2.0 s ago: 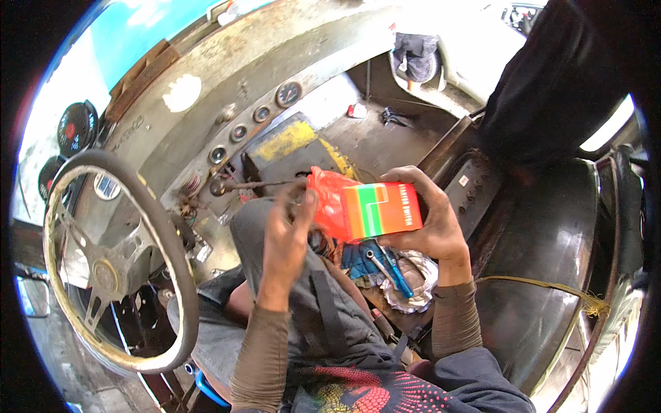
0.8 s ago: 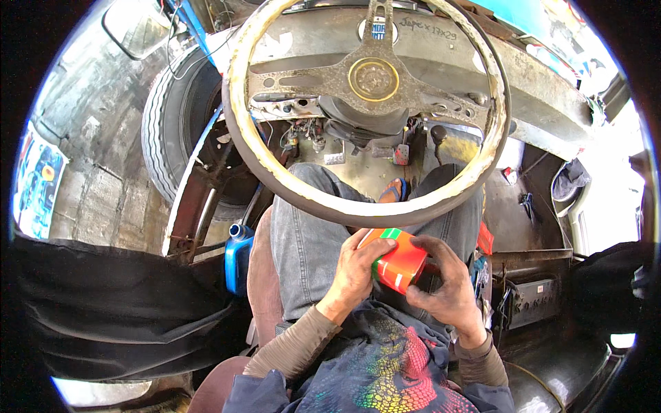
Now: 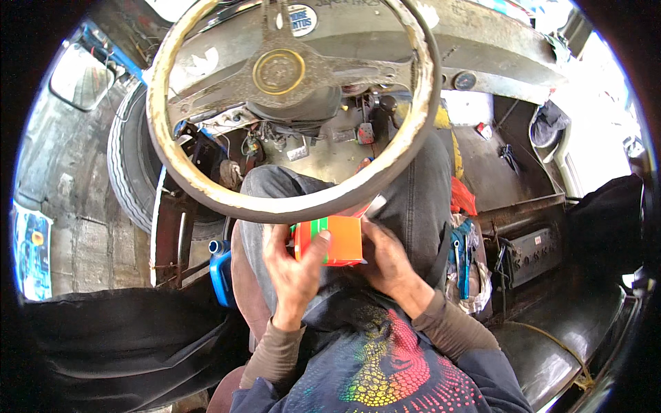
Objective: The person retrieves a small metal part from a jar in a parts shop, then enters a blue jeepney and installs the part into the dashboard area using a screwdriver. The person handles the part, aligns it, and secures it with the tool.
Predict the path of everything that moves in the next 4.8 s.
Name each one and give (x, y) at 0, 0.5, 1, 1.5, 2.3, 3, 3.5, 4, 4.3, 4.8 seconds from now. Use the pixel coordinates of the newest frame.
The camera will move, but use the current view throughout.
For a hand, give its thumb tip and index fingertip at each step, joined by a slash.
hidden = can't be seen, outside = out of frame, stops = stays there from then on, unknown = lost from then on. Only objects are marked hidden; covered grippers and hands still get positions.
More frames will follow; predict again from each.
orange and green cardboard box: (328, 241) (304, 249) (221, 218) (241, 179) (342, 172) stops
silver ignition switch: hidden (358, 259) (383, 288) (373, 290) (367, 289) (295, 263) (305, 273) (333, 282) (344, 286) (343, 267)
clear plastic bag with keys: hidden hidden (371, 295) (359, 293) (379, 274) (357, 291) (361, 283) (351, 289) stops
dark old ignition switch: hidden hidden hidden hidden hidden hidden hidden (366, 280) (368, 280) (386, 274)
left hand: (321, 232)/(313, 213) (288, 241)/(278, 216) (194, 220)/(206, 212) (209, 190)/(226, 187) (377, 308)/(365, 273) (279, 240)/(297, 245) (298, 244)/(306, 246) (316, 232)/(341, 241) (327, 228)/(348, 255) (308, 218)/(334, 235)
right hand: (361, 220)/(348, 217) (361, 227)/(340, 230) (383, 263)/(359, 277) (378, 278)/(349, 270) (393, 249)/(371, 238) (388, 272)/(379, 248) (398, 291)/(393, 274) (352, 304)/(338, 261) (363, 301)/(353, 266) (364, 284)/(363, 259)

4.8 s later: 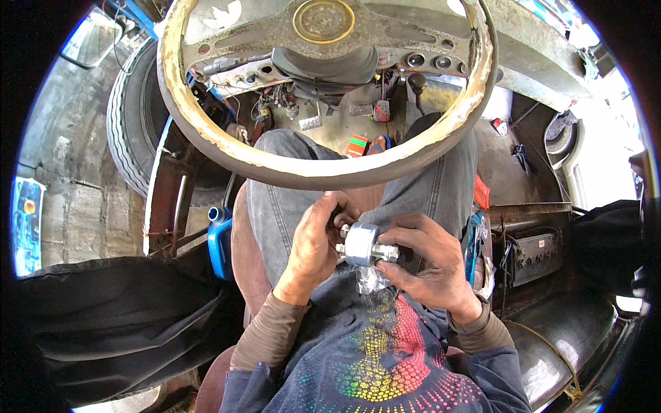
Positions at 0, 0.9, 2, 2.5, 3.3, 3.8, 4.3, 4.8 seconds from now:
silver ignition switch: (362, 246) (406, 222) (392, 219) (394, 233) (394, 238) (394, 242) (389, 244) (380, 245)
dark old ignition switch: (409, 258) (450, 237) (418, 249) (427, 243) (430, 250) (431, 253) (426, 255) (416, 250)
left hand: (328, 189)/(354, 211) (368, 202)/(387, 205) (399, 229)/(387, 217) (414, 254)/(379, 204) (419, 269)/(386, 215) (417, 270)/(385, 218) (415, 275)/(388, 218) (396, 278)/(385, 213)
right hand: (384, 267)/(387, 240) (426, 243)/(435, 214) (389, 260)/(407, 199) (392, 254)/(408, 203) (403, 266)/(410, 214) (405, 268)/(410, 218) (400, 271)/(410, 220) (402, 274)/(406, 213)

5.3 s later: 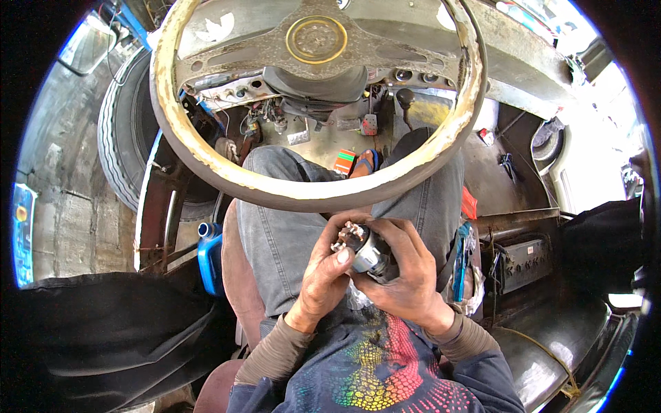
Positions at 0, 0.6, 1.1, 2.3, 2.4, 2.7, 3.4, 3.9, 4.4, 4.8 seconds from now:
silver ignition switch: (359, 247) (297, 238) (295, 237) (280, 243) (278, 243) (290, 244) (294, 240) (292, 244) (311, 244) (308, 243)
blue-handled screwdriver: hidden hidden (494, 267) (373, 272) (374, 272) (372, 250) (377, 258) (365, 241) (383, 225) (383, 220)
left hand: (344, 255)/(362, 213) (272, 218)/(292, 212) (270, 204)/(301, 202) (300, 237)/(303, 238) (299, 238)/(301, 239) (305, 225)/(309, 230) (308, 226)/(311, 226) (292, 218)/(299, 216) (310, 219)/(321, 218) (305, 218)/(318, 220)
right hand: (357, 268)/(373, 217) (472, 268)/(476, 266) (492, 271)/(497, 268) (386, 271)/(370, 281) (385, 271)/(369, 284) (395, 274)/(389, 241) (378, 272)/(379, 270) (390, 263)/(380, 234) (415, 206)/(420, 212) (426, 216)/(425, 194)

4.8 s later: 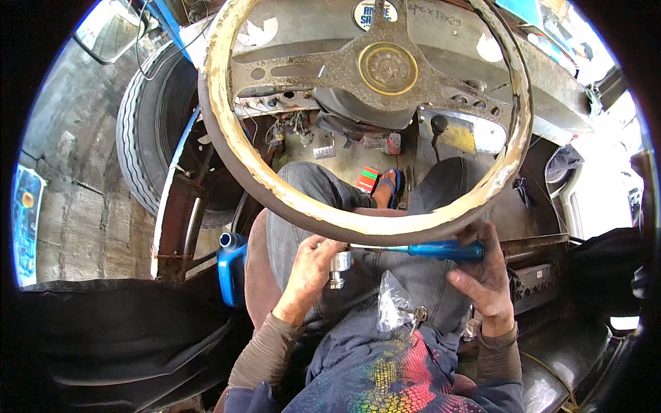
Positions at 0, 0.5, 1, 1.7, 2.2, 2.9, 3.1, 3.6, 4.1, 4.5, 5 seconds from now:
silver ignition switch: (340, 263) (335, 261) (329, 257) (326, 255) (325, 257) (302, 242) (270, 226) (253, 211) (266, 167) (292, 154) (303, 158)
blue-handled screwdriver: (423, 249) (446, 239) (445, 240) hidden hidden (382, 206) (364, 193) (334, 233) (326, 301) (329, 297) (329, 297)
left hand: (340, 239)/(350, 241) (335, 234)/(346, 235) (327, 229)/(340, 234) (324, 230)/(334, 229) (324, 230)/(335, 229) (300, 214)/(314, 221) (269, 201)/(278, 208) (258, 197)/(264, 199) (260, 148)/(270, 151) (288, 137)/(297, 140) (295, 141)/(306, 145)
right hand: (464, 249)/(463, 227) (447, 245)/(461, 202) (439, 228)/(446, 202) (436, 238)/(445, 195) (430, 234)/(440, 197) (400, 211)/(406, 176) (375, 173)/(372, 172) (334, 243)/(335, 223) (328, 289)/(320, 278) (294, 140)/(295, 137) (305, 142)/(309, 144)

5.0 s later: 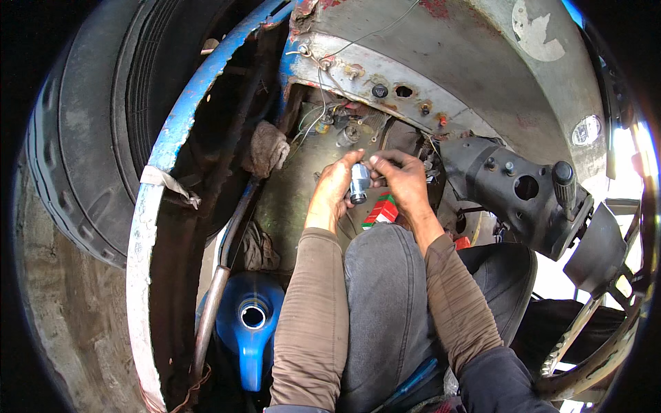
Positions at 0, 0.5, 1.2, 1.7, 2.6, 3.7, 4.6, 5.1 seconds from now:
silver ignition switch: (359, 178) (353, 161) (371, 168) (379, 167) (374, 167) (374, 169) (380, 169) (381, 168)
left hand: (357, 149)/(366, 159) (351, 135)/(359, 144) (373, 141)/(385, 156) (383, 136)/(386, 150) (379, 140)/(385, 143) (388, 148)/(388, 151) (391, 149)/(394, 150) (392, 149)/(395, 150)
right hand: (373, 158)/(371, 159) (379, 138)/(379, 141) (401, 146)/(400, 151) (394, 147)/(396, 155) (396, 145)/(391, 149) (396, 164)/(392, 160) (393, 158)/(393, 155) (393, 157)/(393, 156)

